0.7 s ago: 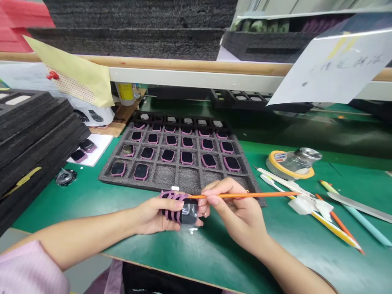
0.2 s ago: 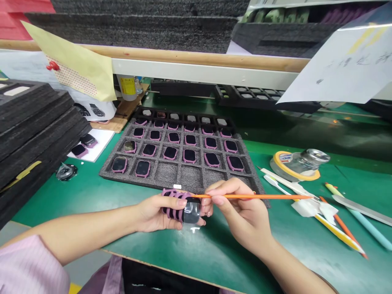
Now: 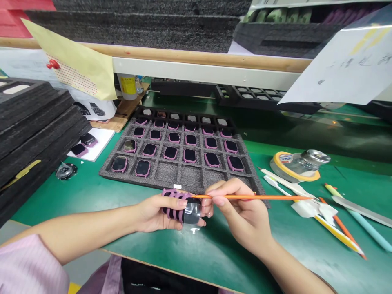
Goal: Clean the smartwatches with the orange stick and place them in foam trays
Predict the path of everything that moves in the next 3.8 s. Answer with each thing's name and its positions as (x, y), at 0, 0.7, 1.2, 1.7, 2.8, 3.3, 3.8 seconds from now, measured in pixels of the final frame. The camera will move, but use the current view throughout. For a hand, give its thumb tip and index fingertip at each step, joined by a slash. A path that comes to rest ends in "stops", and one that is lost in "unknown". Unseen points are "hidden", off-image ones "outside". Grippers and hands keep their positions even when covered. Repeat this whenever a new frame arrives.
orange stick: (252, 198) (271, 213) (263, 211) (261, 209) (272, 199) stops
left hand: (188, 203)/(205, 203) (188, 202)/(205, 203) (190, 205)/(204, 202) (189, 204)/(202, 202) (181, 209)/(198, 201) (182, 199)/(197, 200) (188, 206)/(198, 205)
right hand: (214, 195)/(215, 202) (215, 200)/(213, 204) (211, 199)/(214, 206) (210, 199)/(214, 206) (264, 172)/(254, 163) (217, 231)/(202, 225) (181, 229)/(185, 194)

